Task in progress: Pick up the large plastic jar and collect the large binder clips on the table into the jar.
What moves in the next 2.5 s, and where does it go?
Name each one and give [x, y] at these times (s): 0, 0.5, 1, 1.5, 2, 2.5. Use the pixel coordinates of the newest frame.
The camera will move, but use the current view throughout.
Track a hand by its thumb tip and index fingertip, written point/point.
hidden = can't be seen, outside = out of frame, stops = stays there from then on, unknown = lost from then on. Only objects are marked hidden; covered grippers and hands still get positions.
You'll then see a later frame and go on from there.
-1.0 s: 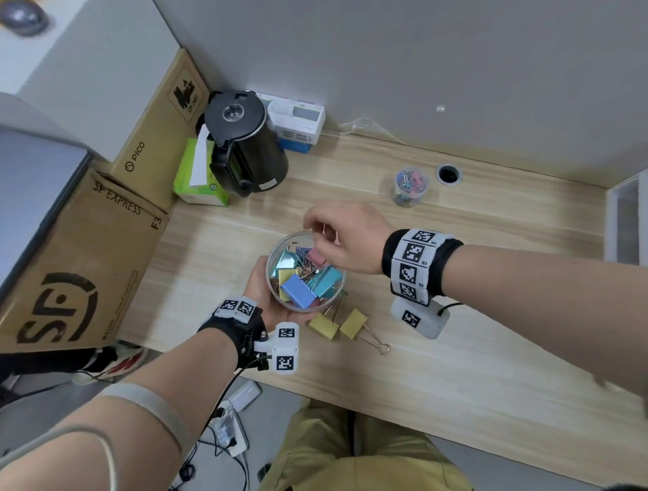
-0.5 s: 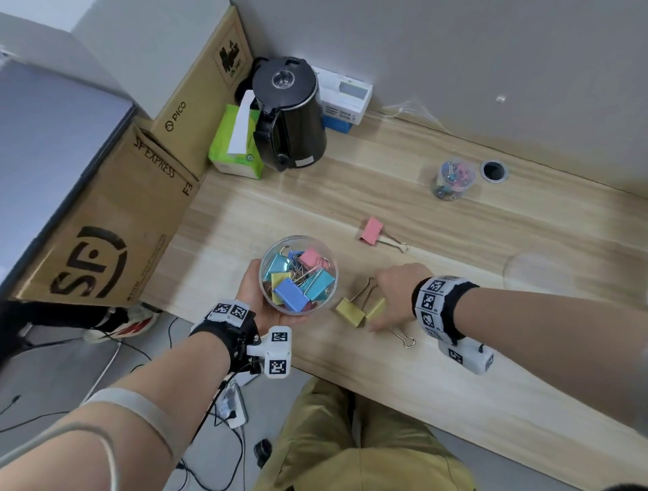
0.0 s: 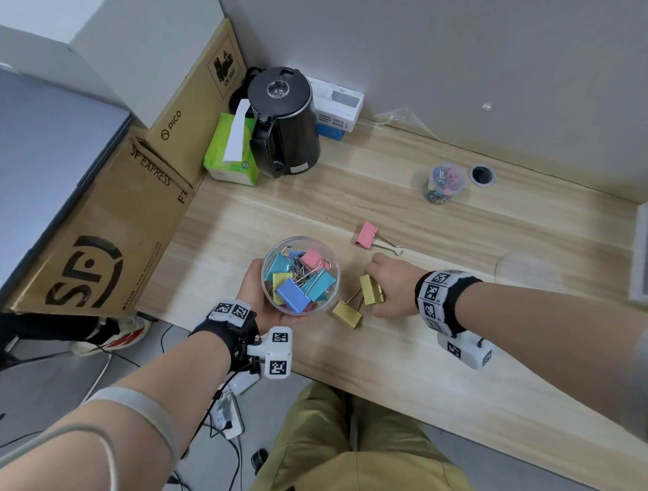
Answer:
large clear plastic jar: [301, 275] [296, 284] [322, 271] [327, 262] [324, 251] [329, 248]
large yellow binder clip: [372, 290] [357, 311] [347, 243] [347, 246] [338, 229] [343, 221]
large yellow binder clip: [347, 314] [350, 316] [333, 250] [329, 246] [323, 237] [317, 237]
left hand: [279, 261]/[308, 275] [271, 269]/[300, 283] [305, 255]/[328, 271] [317, 243]/[342, 259] [302, 238]/[337, 255] [302, 234]/[327, 251]
right hand: [366, 311]/[372, 285] [360, 323]/[342, 300] [325, 267]/[351, 244] [335, 267]/[331, 233] [332, 241]/[348, 204] [354, 210]/[359, 208]

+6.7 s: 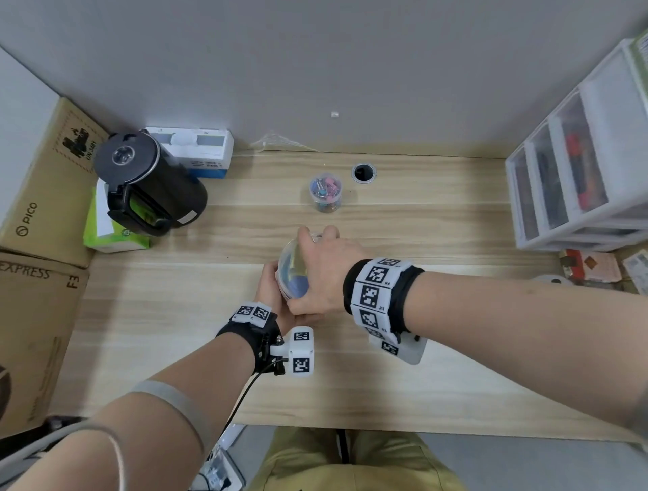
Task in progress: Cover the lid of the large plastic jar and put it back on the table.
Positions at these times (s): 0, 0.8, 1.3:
large clear plastic jar: [293, 273] [361, 214] [369, 202]
clear round jar lid: [296, 263] [363, 204] [369, 189]
left hand: [289, 259]/[313, 269] [272, 237]/[302, 260] [245, 218]/[282, 241]
right hand: [294, 308]/[304, 236] [351, 231]/[372, 187] [358, 209]/[373, 168]

